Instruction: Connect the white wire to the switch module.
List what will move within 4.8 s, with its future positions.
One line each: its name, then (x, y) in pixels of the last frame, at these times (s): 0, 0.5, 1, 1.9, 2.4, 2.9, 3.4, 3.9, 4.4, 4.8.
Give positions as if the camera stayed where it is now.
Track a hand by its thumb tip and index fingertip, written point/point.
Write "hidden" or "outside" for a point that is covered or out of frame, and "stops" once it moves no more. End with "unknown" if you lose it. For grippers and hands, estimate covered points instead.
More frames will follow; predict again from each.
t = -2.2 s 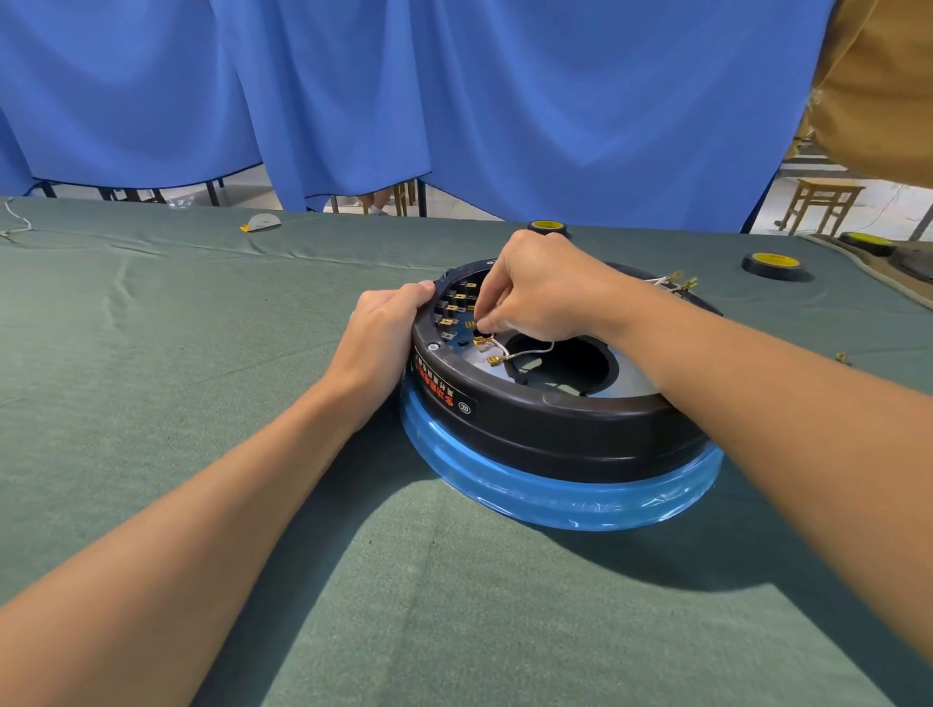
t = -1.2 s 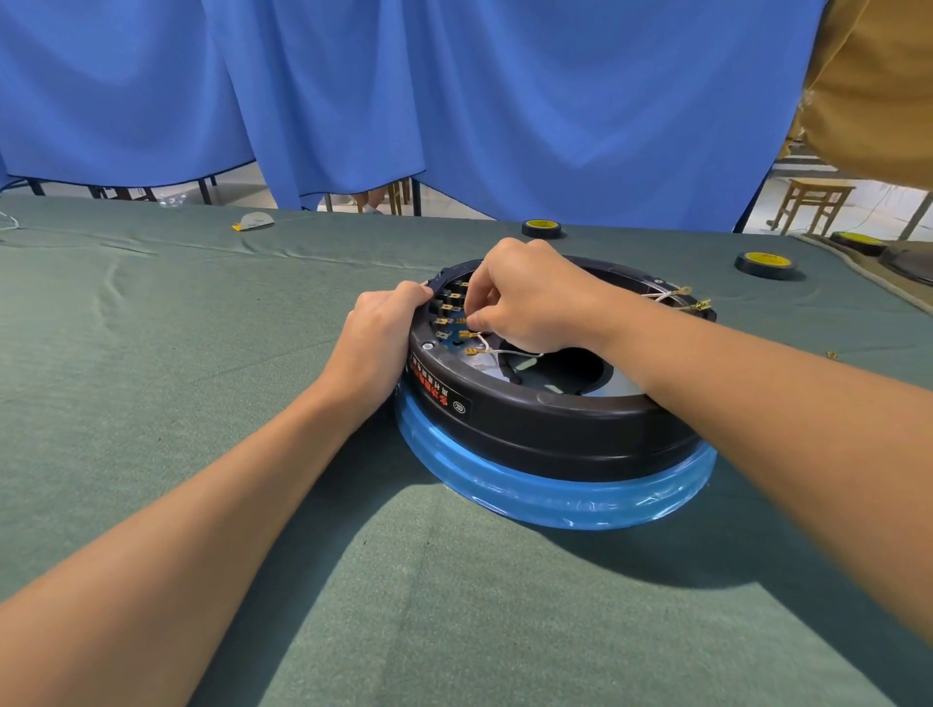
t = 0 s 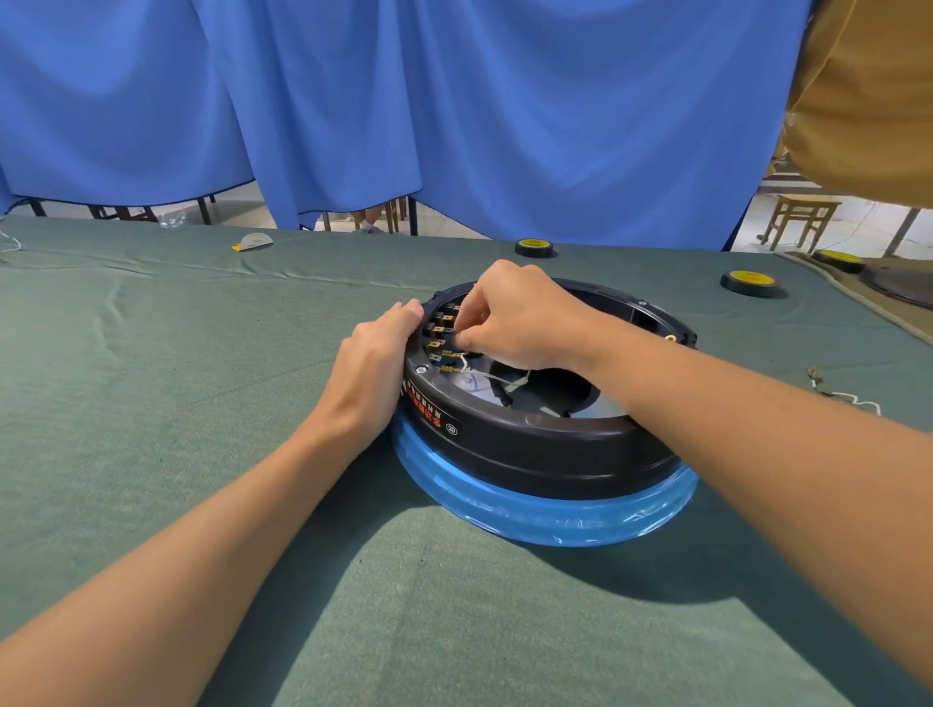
left hand: (417, 301)/(441, 330) (396, 301)/(370, 374) (399, 312)/(369, 377) (409, 312)/(383, 379) (406, 311)/(377, 377) (408, 314)/(406, 379) (408, 317)/(390, 373) (406, 313)/(387, 371) (406, 314)/(389, 367) (404, 315)/(396, 378)
right hand: (458, 335)/(449, 340) (461, 330)/(452, 333) (444, 350)/(442, 346) (461, 354)/(455, 328) (472, 348)/(470, 342) (454, 354)/(451, 341) (484, 340)/(453, 356) (468, 337)/(448, 346) (441, 372)/(449, 371) (440, 368)/(444, 373)

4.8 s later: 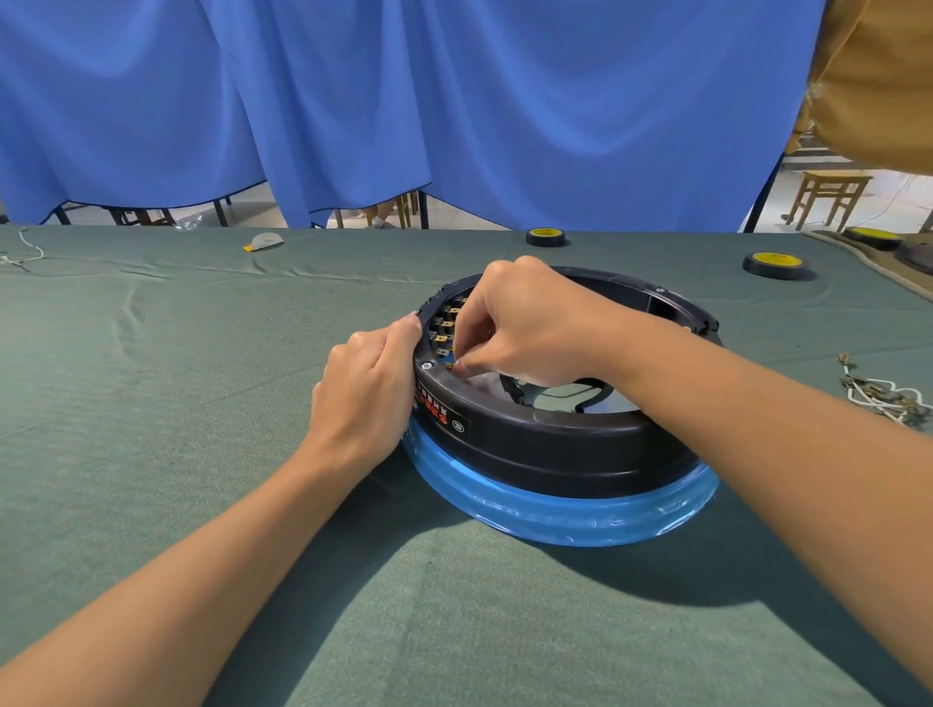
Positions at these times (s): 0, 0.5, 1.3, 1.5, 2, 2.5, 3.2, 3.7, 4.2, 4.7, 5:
white branched wire with brass terminals: (503, 379) (507, 377) (513, 377) (508, 375) (505, 378) (510, 376) (492, 364) (531, 363) stops
white wire with several brass terminals: (885, 395) (885, 395) (885, 395) (885, 395) (885, 395) (885, 395) (885, 395) (885, 395) (886, 401) (886, 407) (904, 395)
left hand: (408, 311)/(402, 375) (404, 306)/(401, 376) (407, 316)/(405, 371) (411, 313)/(409, 368) (410, 317)/(404, 361) (432, 311)/(429, 357) (436, 311)/(471, 303) (443, 310)/(460, 273) (821, 357)/(744, 332) (801, 427)/(760, 358) (804, 425)/(760, 365)
right hand: (448, 364)/(452, 369) (450, 367)/(455, 365) (447, 357)/(449, 365) (472, 336)/(454, 341) (480, 338)/(457, 354) (487, 325)/(468, 331) (484, 325)/(483, 325) (544, 292)/(544, 314) (840, 371)/(835, 385) (907, 407)/(857, 392) (887, 415)/(869, 383)

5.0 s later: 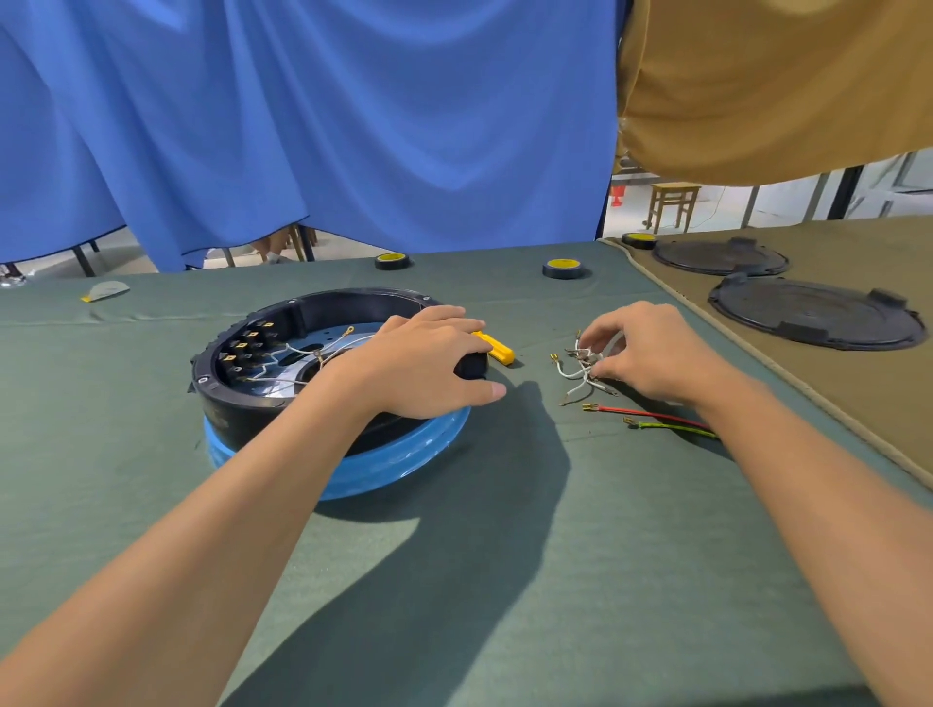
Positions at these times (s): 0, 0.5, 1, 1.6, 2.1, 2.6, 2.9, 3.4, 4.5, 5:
white wire with several brass terminals: (595, 354) (582, 367) (567, 369) (514, 315) (433, 296) (352, 277) (303, 274) (309, 336) (303, 363) (307, 362)
left hand: (504, 384)/(495, 347) (505, 382)/(495, 347) (506, 380)/(503, 341) (498, 304)/(499, 309) (405, 246)/(425, 274) (335, 210)/(348, 226) (284, 191)/(307, 211) (244, 318)/(250, 309) (233, 335)/(251, 310) (231, 336)/(252, 310)
right hand: (589, 370)/(578, 349) (603, 364)/(577, 358) (571, 364)/(565, 362) (509, 311)/(510, 271) (461, 298)/(446, 290) (355, 265)/(358, 256) (284, 238)/(296, 203) (300, 322)/(300, 328) (292, 336)/(292, 338) (284, 329)/(291, 333)

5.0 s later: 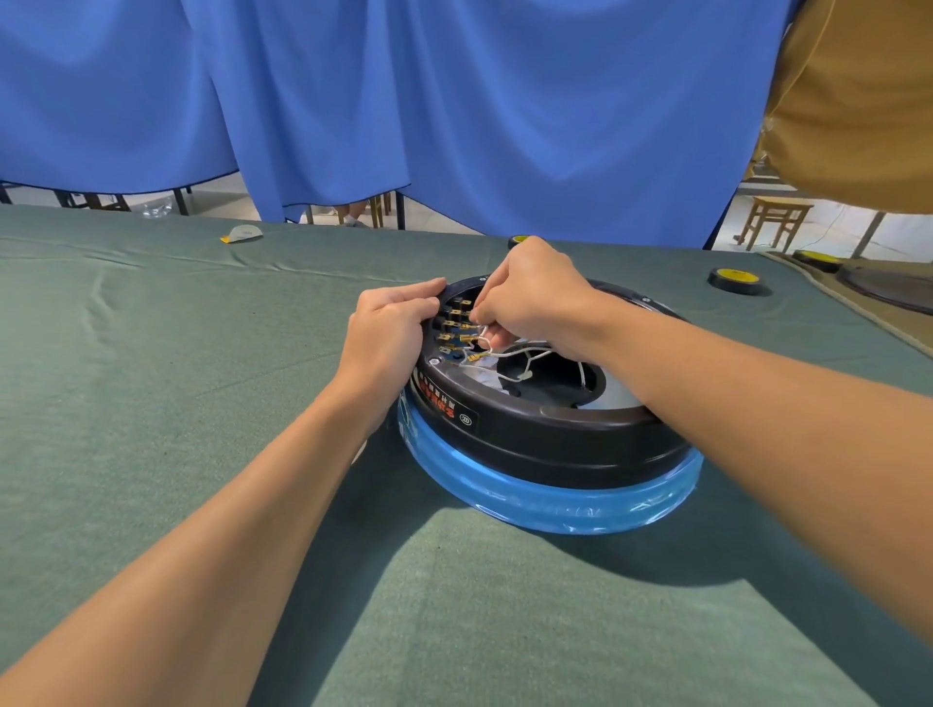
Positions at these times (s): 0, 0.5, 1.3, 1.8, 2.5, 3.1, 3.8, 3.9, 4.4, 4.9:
right hand: (478, 308)/(480, 313) (477, 300)/(474, 308) (466, 323)/(465, 320) (455, 330)/(462, 327) (455, 317)/(462, 312) (483, 305)/(478, 309) (467, 319)/(471, 318) (470, 316)/(466, 321) (456, 333)/(454, 335) (459, 325)/(454, 326)

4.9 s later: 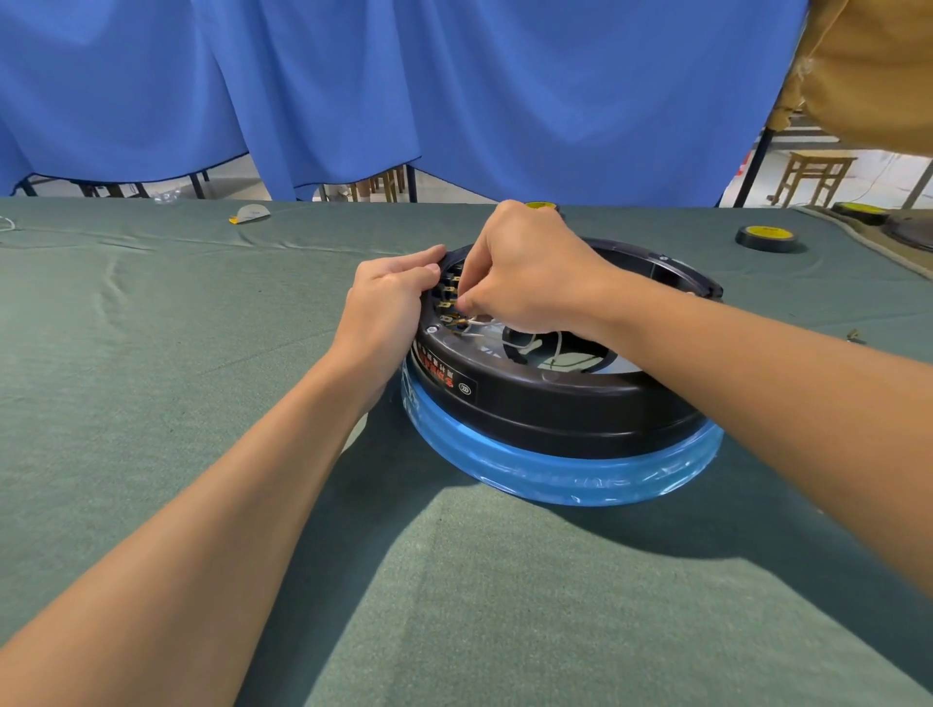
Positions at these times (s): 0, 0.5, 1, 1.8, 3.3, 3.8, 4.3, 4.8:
white wire with several brass terminals: (507, 328) (497, 323) (493, 323) (492, 326) (481, 327) (490, 315) (500, 303) (510, 291)
left hand: (428, 276)/(441, 249) (397, 269)/(408, 335) (421, 269)/(417, 328) (415, 269)/(416, 334) (415, 269)/(418, 342) (423, 283)/(433, 349) (422, 277)/(459, 331) (453, 275)/(472, 305)
right hand: (461, 292)/(456, 293) (454, 296)/(453, 297) (457, 294)/(454, 294) (473, 315)/(459, 317) (474, 306)/(463, 317) (460, 302)/(460, 296) (451, 302)/(449, 291) (595, 263)/(594, 289)

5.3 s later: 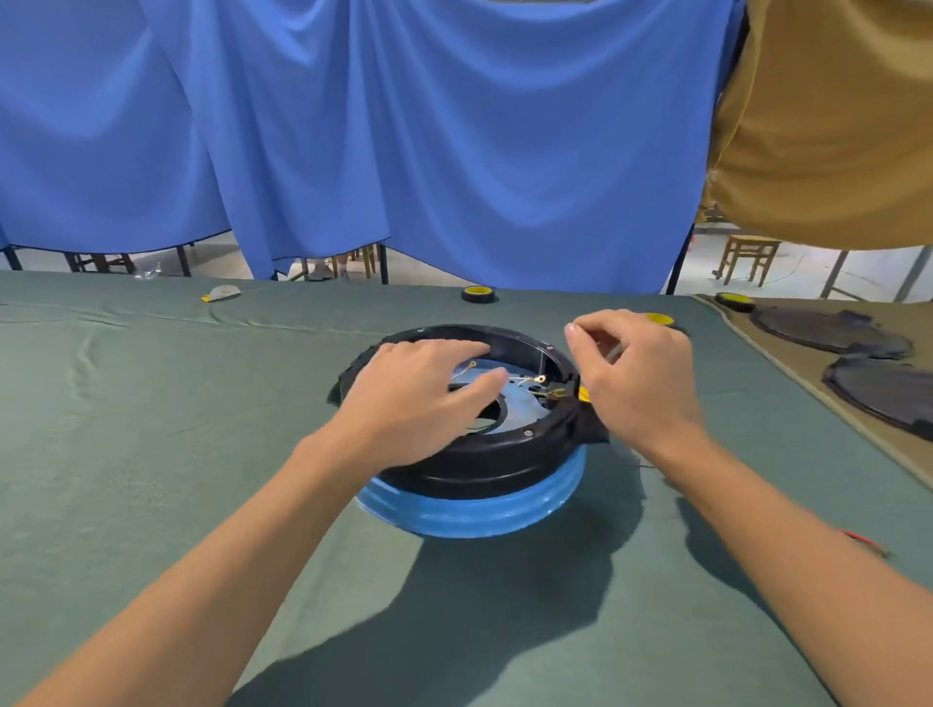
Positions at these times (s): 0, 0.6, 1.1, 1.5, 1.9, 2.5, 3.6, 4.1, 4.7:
short white wire with brass terminals: (673, 431) (673, 431) (673, 431) (678, 444) (677, 443) (654, 391) (557, 336) (487, 331) (398, 371)
left hand: (503, 366)/(491, 353) (622, 412)/(607, 394) (638, 424)/(627, 394) (634, 385)/(617, 366) (627, 395)/(615, 385) (618, 352)/(613, 341) (548, 295)/(552, 289) (400, 276)/(415, 284) (366, 350)/(372, 342)
right hand: (572, 325)/(567, 344) (662, 403)/(646, 412) (682, 409)/(660, 412) (666, 427)/(654, 417) (673, 449)/(669, 439) (648, 395)/(641, 389) (548, 323)/(547, 319) (470, 335)/(468, 339) (405, 373)/(400, 380)

